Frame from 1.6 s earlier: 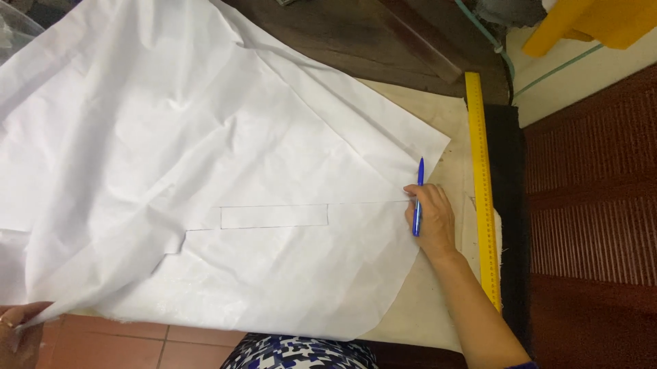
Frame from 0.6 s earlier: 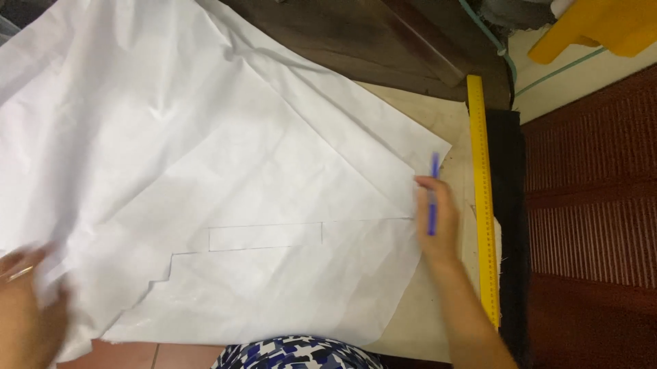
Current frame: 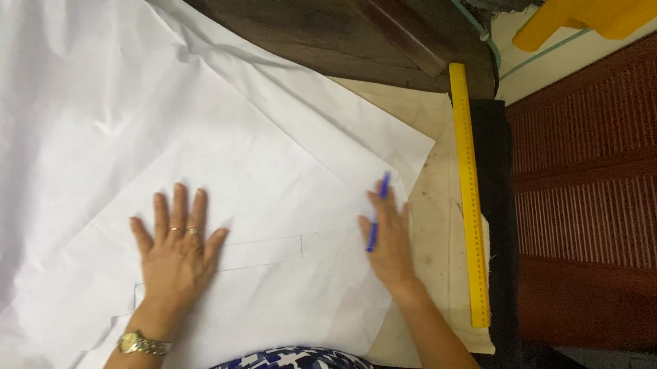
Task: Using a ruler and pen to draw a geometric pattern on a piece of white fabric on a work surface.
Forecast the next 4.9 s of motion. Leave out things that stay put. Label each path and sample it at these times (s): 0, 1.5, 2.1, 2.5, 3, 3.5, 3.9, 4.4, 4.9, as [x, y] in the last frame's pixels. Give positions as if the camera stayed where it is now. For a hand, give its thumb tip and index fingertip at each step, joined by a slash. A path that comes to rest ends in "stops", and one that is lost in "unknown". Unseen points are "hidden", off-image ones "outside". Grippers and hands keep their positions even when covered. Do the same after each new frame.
yellow ruler: [470, 193] [444, 167] [224, 217] [210, 237] [219, 235] [219, 232] [229, 229] stops
blue ballpoint pen: [378, 212] [468, 248] [497, 229] [445, 222] [440, 222] [430, 223] stops
left hand: [226, 230]/[203, 191] [415, 281]/[421, 238] [179, 217]/[183, 216] [190, 232]/[185, 234] [201, 229]/[193, 229] [201, 227]/[193, 227] [211, 243]/[193, 222] [212, 246]/[200, 222] [272, 237]/[278, 228]
right hand: [361, 218]/[368, 192] [455, 230]/[463, 234] [490, 218]/[482, 208] [430, 213]/[424, 205] [424, 213]/[420, 205] [417, 217]/[407, 210] [418, 215]/[405, 209] [418, 214]/[406, 217] [418, 213]/[406, 216]

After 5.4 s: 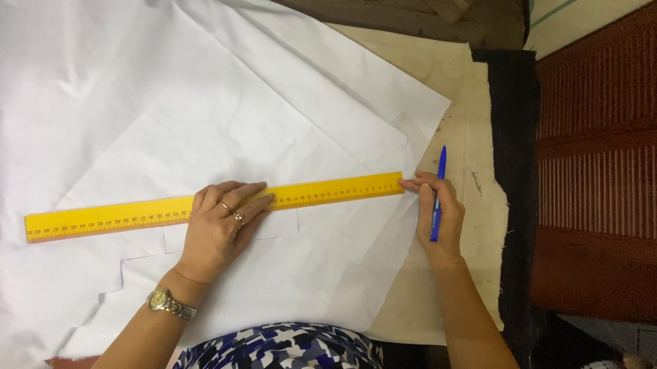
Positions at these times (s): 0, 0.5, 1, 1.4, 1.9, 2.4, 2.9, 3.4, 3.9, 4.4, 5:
yellow ruler: [216, 206] [219, 205] [218, 205] [216, 204] [222, 206] [222, 206] [222, 206] [225, 206] [239, 202] [222, 209] [219, 209]
blue ballpoint pen: [438, 194] [438, 193] [439, 193] [438, 192] [443, 182] [319, 161] [302, 161] [316, 163] [403, 197] stops
left hand: [264, 209]/[272, 200] [264, 208]/[272, 200] [265, 208]/[273, 200] [268, 210]/[274, 201] [344, 237]/[338, 196] [350, 241]/[326, 207] [356, 242]/[324, 208] [356, 240]/[325, 206] [338, 218]/[344, 196] [131, 231]/[131, 216] [130, 230]/[130, 215]
right hand: [426, 184]/[412, 187] [426, 184]/[413, 187] [426, 184]/[414, 187] [427, 183]/[414, 186] [425, 170]/[416, 157] [302, 167]/[299, 172] [281, 173]/[281, 175] [295, 170]/[288, 165] [391, 192]/[384, 182] stops

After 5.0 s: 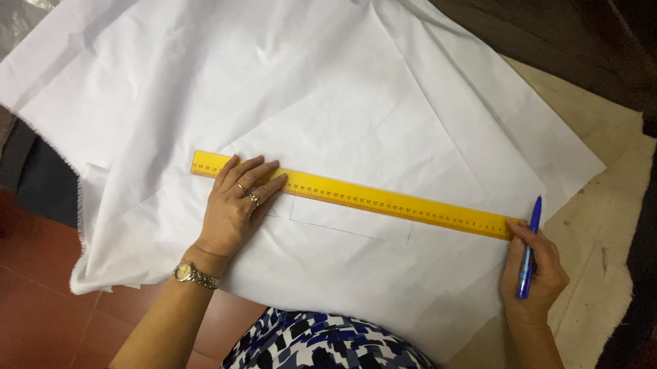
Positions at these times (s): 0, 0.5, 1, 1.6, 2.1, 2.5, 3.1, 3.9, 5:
blue ballpoint pen: [530, 247] [534, 248] [530, 228] [338, 151] [337, 150] [384, 158] [511, 185] [501, 184] [587, 204]
left hand: [277, 187]/[285, 176] [376, 239]/[376, 203] [402, 258]/[408, 207] [406, 253]/[369, 208] [402, 248]/[368, 210] [404, 257]/[387, 213] [407, 257]/[412, 203] [452, 271]/[465, 219] [451, 264]/[468, 217]
right hand: [516, 235]/[514, 225] [522, 236]/[514, 226] [514, 217]/[507, 203] [316, 158]/[316, 157] [317, 159]/[318, 159] [368, 164]/[362, 167] [489, 185]/[478, 192] [483, 185]/[472, 189] [566, 200]/[554, 206]

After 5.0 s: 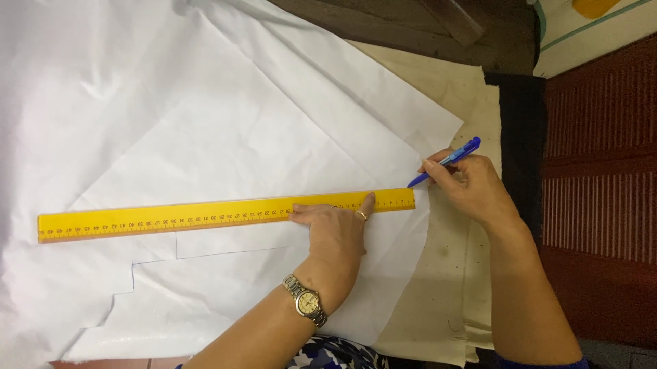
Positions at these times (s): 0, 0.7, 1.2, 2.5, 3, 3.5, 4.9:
yellow ruler: [228, 213] [228, 212] [230, 211] [241, 210] [241, 209] [240, 207] [292, 148]
blue ballpoint pen: [445, 162] [468, 200] [467, 202] [362, 240] [356, 239] [357, 237] [406, 200]
left hand: [355, 249]/[361, 200] [355, 247]/[363, 196] [356, 246]/[364, 195] [245, 221]/[243, 198] [248, 220]/[243, 198] [245, 215]/[240, 193] [289, 199]/[284, 196]
right hand: [427, 163]/[422, 170] [451, 191]/[439, 191] [454, 191]/[441, 193] [340, 231]/[337, 224] [334, 229]/[331, 225] [337, 228]/[331, 224] [395, 190]/[389, 171]

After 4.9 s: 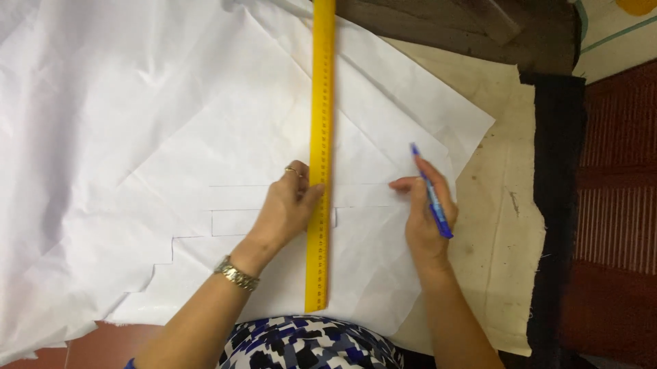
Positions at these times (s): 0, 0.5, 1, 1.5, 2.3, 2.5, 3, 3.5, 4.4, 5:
yellow ruler: [321, 138] [324, 144] [322, 144] [322, 144] [205, 113] [139, 164] [143, 195] stops
blue ballpoint pen: [431, 192] [390, 208] [382, 211] [372, 207] [427, 208] [415, 205] [412, 208] [395, 205] [245, 226] [244, 225]
left hand: [316, 187]/[311, 184] [317, 187]/[313, 185] [316, 187]/[311, 183] [318, 187]/[312, 183] [153, 166]/[162, 156] [83, 166]/[87, 175] [116, 191]/[104, 195] stops
right hand: [421, 181]/[416, 162] [375, 198]/[366, 190] [367, 200]/[359, 195] [356, 199]/[349, 194] [414, 196]/[404, 189] [405, 193]/[395, 185] [399, 195]/[390, 186] [381, 194]/[374, 185] [232, 227]/[221, 219] [230, 222]/[220, 217]

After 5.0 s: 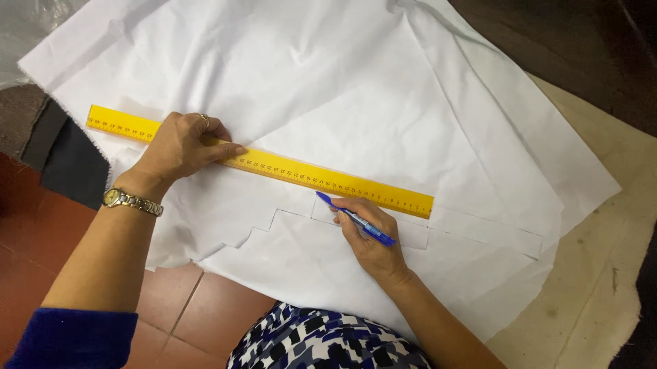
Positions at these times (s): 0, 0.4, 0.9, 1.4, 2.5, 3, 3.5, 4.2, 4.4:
yellow ruler: [258, 162] [261, 167] [299, 189] [302, 193] [303, 177] [341, 175] [352, 170] [363, 170] [366, 169]
blue ballpoint pen: [355, 218] [419, 204] [383, 199] [363, 199] [422, 244] [573, 276] [622, 274] [612, 262] [605, 259]
left hand: [242, 152]/[227, 148] [240, 184]/[223, 187] [276, 255]/[268, 271] [281, 257]/[273, 274] [260, 251]/[260, 251] [326, 168]/[321, 172] [349, 161]/[335, 159] [360, 160]/[345, 156] [366, 161]/[351, 156]
right hand: [344, 212]/[333, 204] [406, 195]/[393, 184] [367, 194]/[360, 181] [345, 197]/[339, 183] [407, 239]/[396, 227] [554, 270]/[563, 248] [612, 264]/[610, 243] [600, 251]/[598, 235] [591, 249]/[590, 233]

